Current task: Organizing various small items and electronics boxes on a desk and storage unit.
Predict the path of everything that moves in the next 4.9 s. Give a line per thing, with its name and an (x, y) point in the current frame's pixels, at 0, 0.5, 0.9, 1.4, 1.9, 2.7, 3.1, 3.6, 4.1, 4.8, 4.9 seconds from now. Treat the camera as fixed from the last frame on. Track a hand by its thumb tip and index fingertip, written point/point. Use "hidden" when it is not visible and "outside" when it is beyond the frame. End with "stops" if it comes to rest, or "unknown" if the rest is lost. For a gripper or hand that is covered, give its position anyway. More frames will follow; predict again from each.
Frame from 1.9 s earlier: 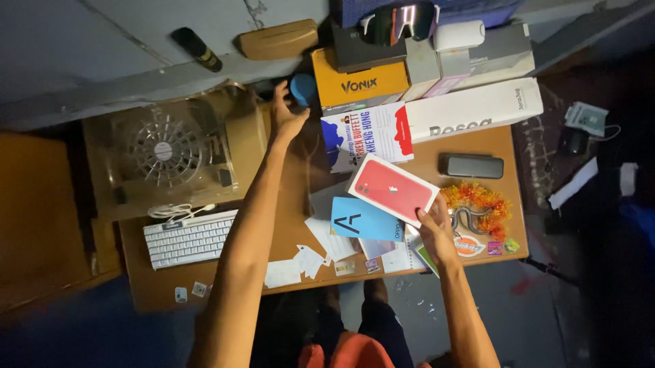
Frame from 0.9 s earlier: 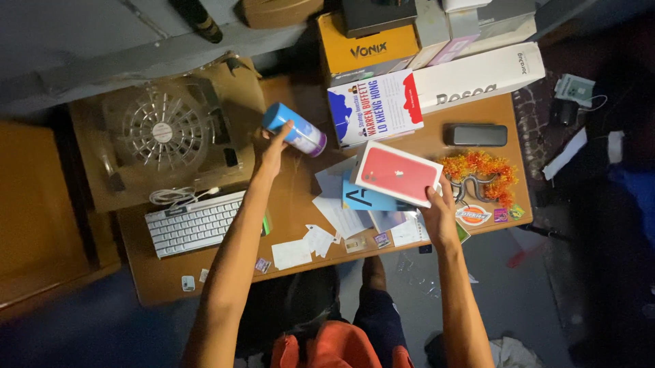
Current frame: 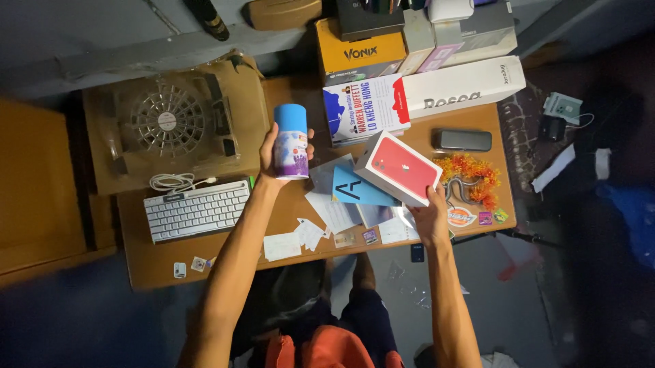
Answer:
spray can with blue cap: (291, 142) (297, 138) (307, 132) (338, 110) (436, 135) (560, 46) (533, 48) (528, 55) stops
red iPhone box: (400, 169) (402, 178) (405, 179) (376, 189) (390, 191) (390, 191) (390, 191) (390, 191) (390, 191) (376, 198) (377, 198)
left hand: (272, 122)/(304, 125) (286, 121)/(309, 121) (311, 133)/(302, 113) (338, 117)/(328, 91) (441, 152)/(438, 109) (371, 141)/(372, 131) (368, 142)/(368, 132) (400, 136)/(400, 133) (492, 155)/(505, 159) (345, 191)/(327, 179) (347, 190)/(329, 177)
right hand: (430, 190)/(427, 176) (431, 195)/(430, 181) (433, 197)/(435, 180) (403, 198)/(411, 176) (424, 170)/(458, 135) (530, 63)/(568, 37) (509, 66)/(539, 45) (522, 113)/(551, 98) (503, 168)/(525, 146) (402, 211)/(406, 198) (404, 210)/(408, 197)

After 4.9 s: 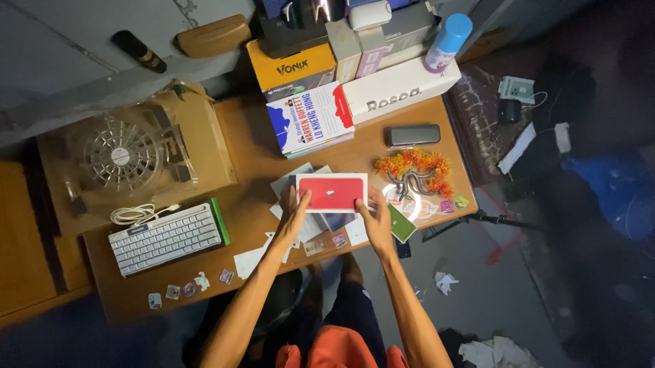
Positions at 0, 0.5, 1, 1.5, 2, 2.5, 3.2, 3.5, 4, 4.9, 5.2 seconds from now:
red iPhone box: (332, 192) (365, 163) (395, 94) (381, 79) (382, 77) (385, 81) (389, 66) stops
blue OPPO A77s box: (345, 163) (345, 163) (345, 163) (339, 178) (334, 180) (331, 187) (326, 187) (342, 178) (364, 156) (348, 133) (322, 156)
white OPPO A16 box: (338, 220) (338, 220) (338, 220) (338, 220) (338, 220) (338, 220) (338, 220) (338, 220) (338, 220) (338, 220) (349, 185)
left hand: (310, 190)/(295, 181) (332, 171)/(325, 158) (340, 151)/(330, 136) (326, 155)/(316, 141) (313, 162)/(302, 148) (304, 173)/(292, 160) (301, 183)/(297, 177) (314, 177)/(306, 169) (336, 160)/(329, 154) (322, 147)/(315, 143) (300, 169)/(292, 160)
right hand: (358, 200)/(363, 187) (403, 174)/(398, 166) (425, 105)/(420, 104) (409, 85)/(416, 86) (403, 84)/(419, 83) (399, 89)/(425, 86) (356, 192)/(361, 176) (377, 183)/(378, 169) (417, 150)/(405, 143) (415, 129)/(411, 123) (339, 212)/(356, 169)

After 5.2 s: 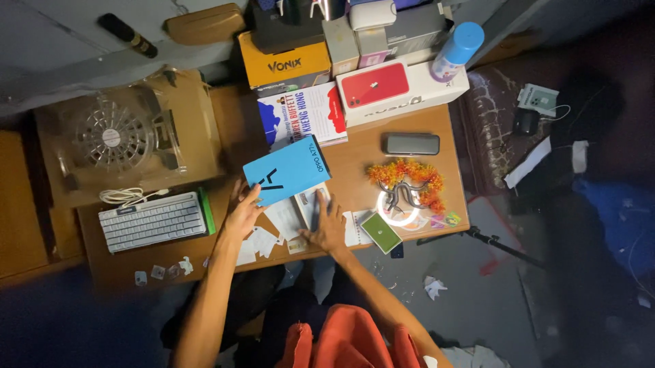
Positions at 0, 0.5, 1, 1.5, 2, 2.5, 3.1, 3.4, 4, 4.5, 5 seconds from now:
spray can with blue cap: (456, 52) (456, 52) (456, 52) (456, 52) (456, 52) (458, 32) (354, 73) (288, 102) (266, 117) (277, 113) (277, 113)
blue OPPO A77s box: (287, 172) (265, 194) (300, 186) (294, 187) stops
white OPPO A16 box: (312, 206) (345, 199) (346, 184) (340, 186) (365, 94) (326, 80) (243, 78) (182, 83) (211, 41) (394, 87) (467, 63)
left hand: (258, 187)/(253, 174) (239, 207)/(235, 191) (280, 197)/(266, 184) (304, 155)/(315, 157) (316, 107)/(325, 107) (280, 100)/(291, 100) (202, 105)/(216, 98) (149, 116)/(167, 105) (172, 78)/(176, 69) (337, 95)/(340, 89) (333, 124)/(334, 114)
right hand: (300, 232)/(322, 189) (349, 222)/(356, 191) (351, 207)/(368, 163) (358, 219)/(355, 151) (444, 64)/(480, 37) (438, 53)/(469, 33) (340, 97)/(370, 68) (289, 118)/(313, 85) (278, 128)/(298, 88) (417, 94)/(426, 80) (479, 66)/(495, 70)

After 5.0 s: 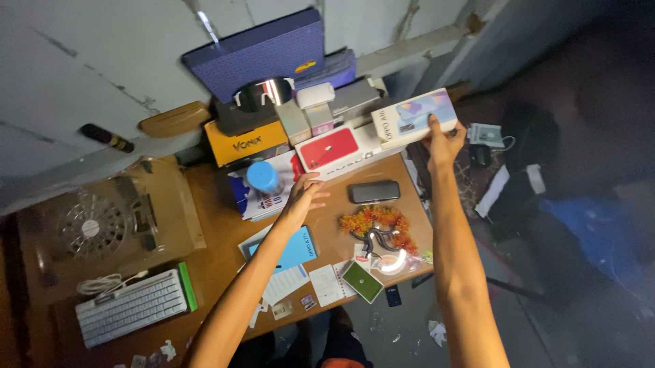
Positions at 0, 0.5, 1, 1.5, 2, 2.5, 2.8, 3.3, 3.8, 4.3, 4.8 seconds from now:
white OPPO A16 box: (413, 118) (394, 127) (363, 108) stops
ring light on black tripod: (507, 287) (507, 287) (507, 287) (532, 241) (561, 259) (581, 249) (579, 258) (578, 263) (584, 263) (583, 243) (428, 255)
left hand: (319, 182)/(319, 174) (310, 182)/(311, 176) (338, 188)/(344, 183) (347, 192)/(355, 189) (346, 184)/(353, 180) (342, 183)/(350, 179) stops
right hand: (433, 117)/(448, 118) (414, 129)/(421, 128) (436, 227)/(455, 225) (509, 232)/(529, 223) (551, 248)/(558, 248) (563, 236)/(573, 236) (564, 236)/(585, 233) (554, 243)/(591, 239) (567, 247)/(569, 246) (562, 228)/(573, 224) (555, 226)/(593, 225)

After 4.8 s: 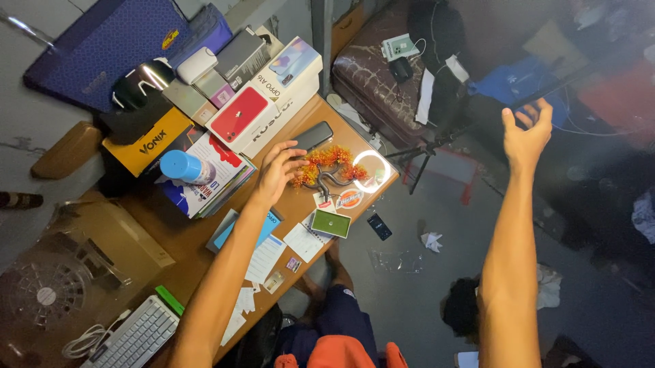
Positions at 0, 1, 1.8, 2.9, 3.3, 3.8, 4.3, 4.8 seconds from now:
blue OPPO A77s box: (237, 230) (237, 230) (237, 230) (237, 222) (236, 147) (228, 98) (231, 103) (229, 104)
left hand: (289, 151)/(296, 143) (334, 131)/(328, 108) (237, 215)/(231, 210) (228, 239)/(224, 236) (231, 169)/(230, 169) (226, 131)/(222, 128) (235, 135)/(217, 124) (238, 134)/(211, 114)
right hand: (505, 111)/(539, 97) (484, 133)/(533, 118) (293, 195)/(293, 180) (286, 217)/(288, 201) (296, 123)/(291, 123) (279, 73)/(271, 72) (275, 89)/(274, 76) (274, 90)/(277, 79)

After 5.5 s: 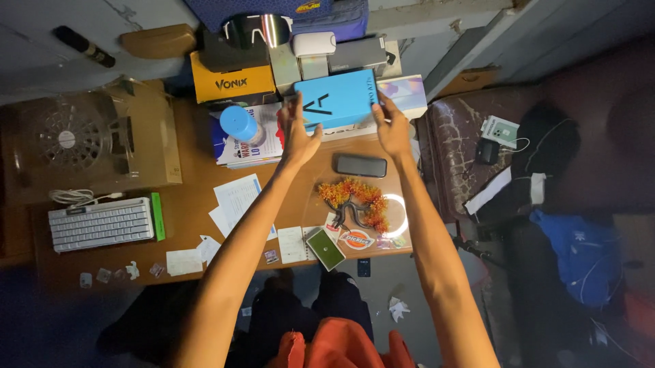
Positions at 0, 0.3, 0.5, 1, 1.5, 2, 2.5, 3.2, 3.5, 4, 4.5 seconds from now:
blue OPPO A77s box: (337, 100) (325, 104) (324, 104) (332, 120) stops
orange artificial bonsai tree: (353, 201) (353, 201) (353, 201) (353, 201) (364, 222) (360, 222) (356, 217) (322, 333) (313, 334) (314, 317) (351, 187)
rectangular pot with green turf: (325, 248) (325, 248) (325, 248) (325, 248) (339, 263) (325, 236) (328, 221) (313, 241) (319, 235) (314, 249) (328, 252)
left hand: (323, 127)/(299, 89) (312, 128)/(285, 92) (310, 129)/(283, 93) (326, 182)/(324, 168) (340, 251)/(318, 222) (327, 228)/(317, 216) (323, 198)/(330, 196) (292, 162)/(326, 158) (291, 162)/(332, 156) (292, 155)/(334, 148) (300, 153)/(338, 143)
right hand: (373, 104)/(379, 90) (361, 109)/(367, 93) (361, 111)/(368, 94) (376, 193)/(391, 179) (373, 217)/(387, 201) (374, 218)/(381, 203) (371, 209)/(376, 197) (386, 186)/(402, 159) (375, 182)/(386, 157) (367, 172)/(387, 123) (448, 200)/(416, 155)

